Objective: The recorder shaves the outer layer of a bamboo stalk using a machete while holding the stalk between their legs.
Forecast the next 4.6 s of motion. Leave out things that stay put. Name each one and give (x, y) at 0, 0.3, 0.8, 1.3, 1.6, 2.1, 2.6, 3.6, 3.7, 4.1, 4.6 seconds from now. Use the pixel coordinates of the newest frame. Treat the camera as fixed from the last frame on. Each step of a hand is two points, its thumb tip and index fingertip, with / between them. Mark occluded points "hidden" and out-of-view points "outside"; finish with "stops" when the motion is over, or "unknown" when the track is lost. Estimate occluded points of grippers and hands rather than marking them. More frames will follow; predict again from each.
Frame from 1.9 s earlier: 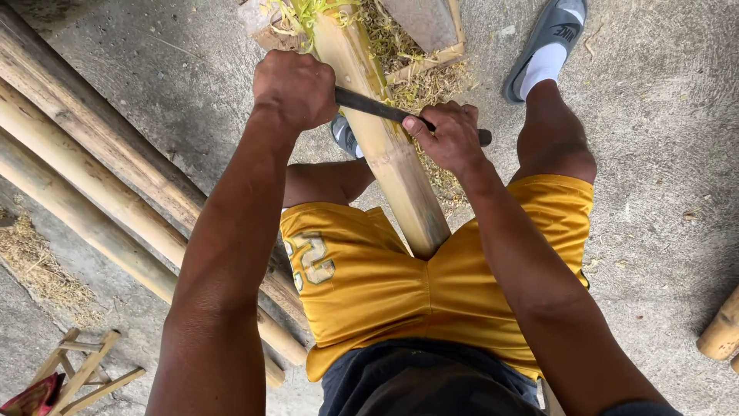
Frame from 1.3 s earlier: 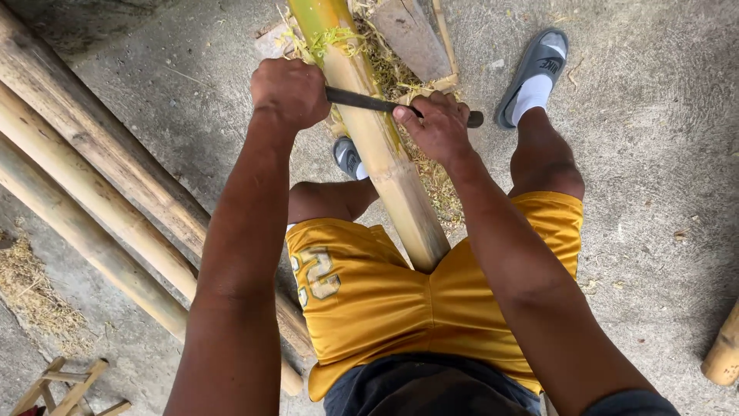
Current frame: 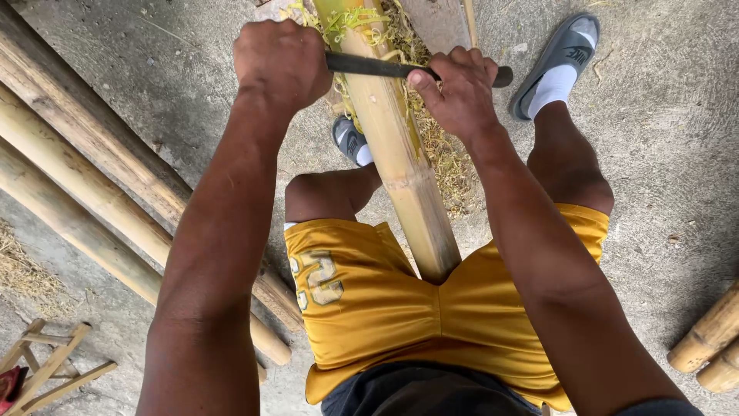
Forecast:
dark steel machete: (396, 69) (397, 110) (404, 54) (484, 179) (627, 139) (619, 134) (601, 90) (415, 166) (409, 161) (383, 103) (373, 101)
partly shaved yellow-green bamboo stalk: (395, 150) (395, 150) (395, 150) (395, 150) (424, 116) (422, 117) (400, 131) (404, 171) (409, 158) (401, 118) (396, 122)
left hand: (314, 70)/(305, 69) (326, 111)/(317, 114) (322, 53)/(309, 50) (395, 204)/(383, 178) (467, 190)/(407, 166) (468, 197)/(401, 173) (453, 219)/(388, 211) (452, 249)/(398, 225) (453, 251)/(402, 226) (433, 190)/(408, 156) (444, 202)/(389, 177)
right hand: (413, 77)/(431, 82) (414, 120)/(433, 121) (418, 71)/(438, 72) (498, 191)/(530, 188) (610, 178)/(634, 193) (620, 172)/(643, 179) (612, 129)/(631, 134) (436, 194)/(466, 178) (426, 204)/(446, 176) (389, 152)/(427, 117) (380, 146)/(421, 113)

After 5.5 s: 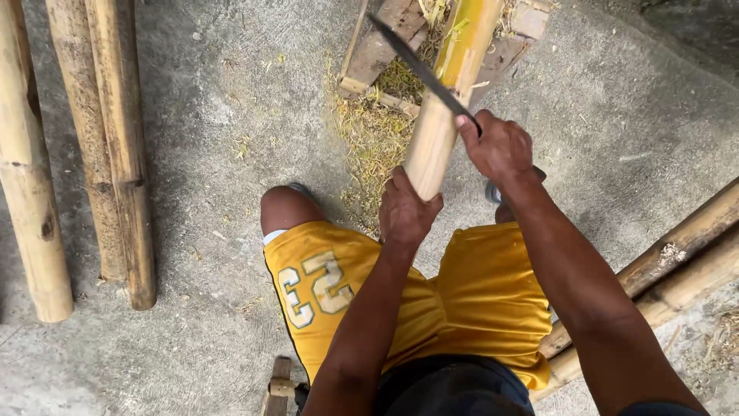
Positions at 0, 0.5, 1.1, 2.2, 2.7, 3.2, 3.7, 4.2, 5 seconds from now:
dark steel machete: (448, 98) (447, 95) (454, 106) (496, 46) (482, 58) (482, 54) (445, 125) (451, 99) (441, 148)
partly shaved yellow-green bamboo stalk: (442, 116) (441, 107) (447, 100) (445, 98) (445, 106) (446, 99) (447, 84) stops
left hand: (437, 195)/(397, 166) (439, 195)/(399, 164) (444, 193)/(399, 161) (442, 199)/(397, 165) (441, 192)/(398, 163) (441, 192)/(395, 160) (397, 139)/(395, 89) (386, 92)/(374, 103) (377, 125)/(365, 138)
right hand: (451, 130)/(469, 144) (457, 123)/(476, 129) (478, 123)/(486, 139) (488, 83)/(501, 102) (484, 85)/(501, 103) (471, 81)/(483, 101) (467, 140)/(475, 125) (503, 99)/(518, 101) (497, 144)/(497, 131)

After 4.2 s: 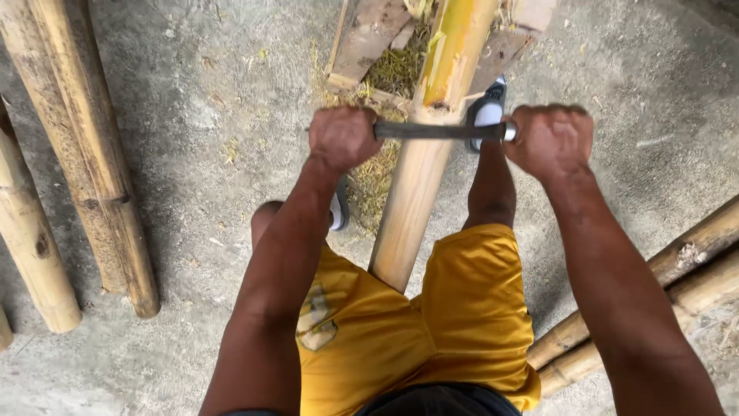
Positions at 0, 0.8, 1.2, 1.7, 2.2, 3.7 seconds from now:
dark steel machete: (448, 132) (439, 183) (434, 143) (428, 126) (425, 137) (433, 173)
left hand: (378, 128)/(366, 139) (371, 160)/(359, 173) (368, 132)/(355, 141) (358, 125)/(351, 121) (356, 135)/(345, 138) (367, 147)/(355, 153)
right hand: (505, 128)/(521, 131) (499, 177)/(498, 164) (499, 145)/(500, 131) (493, 133)/(499, 122) (481, 150)/(484, 135) (494, 171)/(498, 164)

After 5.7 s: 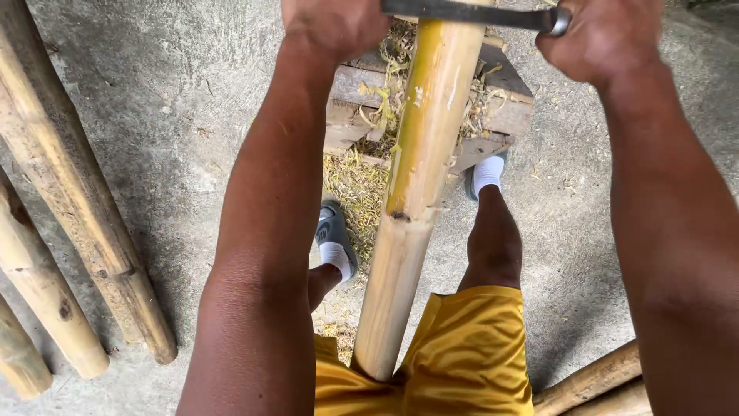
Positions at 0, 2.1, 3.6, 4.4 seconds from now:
dark steel machete: (473, 14) (473, 40) (406, 180) (412, 174)
right hand: (542, 39)/(560, 31) (500, 90)/(547, 52) (445, 212)/(471, 220) (447, 209)/(470, 225)

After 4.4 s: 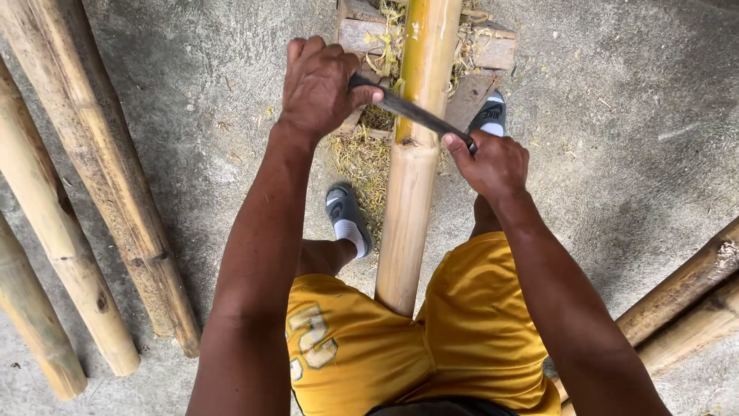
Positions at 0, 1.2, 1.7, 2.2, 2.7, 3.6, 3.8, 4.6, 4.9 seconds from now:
dark steel machete: (411, 112) (403, 125) (406, 162) (413, 270) (417, 165) (413, 171) (414, 175) (413, 178) (411, 147)
left hand: (385, 113)/(358, 95) (369, 129)/(340, 120) (375, 163)/(346, 151) (365, 268)/(357, 258) (355, 153)/(343, 172) (351, 142)/(342, 167) (350, 146)/(341, 167) (345, 149)/(338, 166) (342, 131)/(335, 147)
right hand: (446, 146)/(468, 164) (442, 141)/(469, 143) (444, 171)/(469, 173) (449, 267)/(469, 259) (465, 171)/(475, 176) (470, 170)/(473, 172) (472, 165)/(474, 167) (467, 172)/(474, 175) (469, 154)/(475, 154)

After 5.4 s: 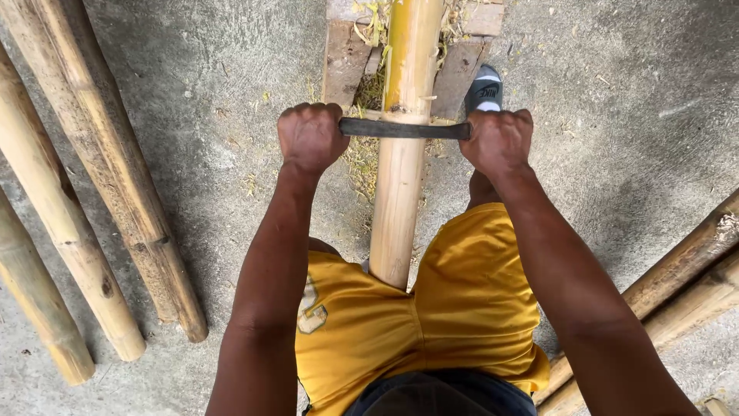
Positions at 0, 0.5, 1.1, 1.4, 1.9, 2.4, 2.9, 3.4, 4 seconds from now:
dark steel machete: (404, 131) (421, 60) (408, 193) (412, 180) (409, 164) (410, 140) (417, 132) (412, 143) (416, 165)
left hand: (336, 121)/(332, 133) (338, 55)/(338, 67) (343, 165)/(336, 181) (350, 145)/(340, 164) (351, 137)/(339, 153) (349, 114)/(337, 130) (356, 109)/(347, 124) (348, 122)/(336, 145) (353, 138)/(341, 157)
right hand: (465, 135)/(471, 136) (487, 66)/(492, 70) (467, 179)/(470, 181) (467, 173)/(472, 173) (461, 169)/(467, 179) (458, 155)/(467, 160) (465, 150)/(471, 158) (466, 157)/(474, 158) (471, 160)/(476, 166)

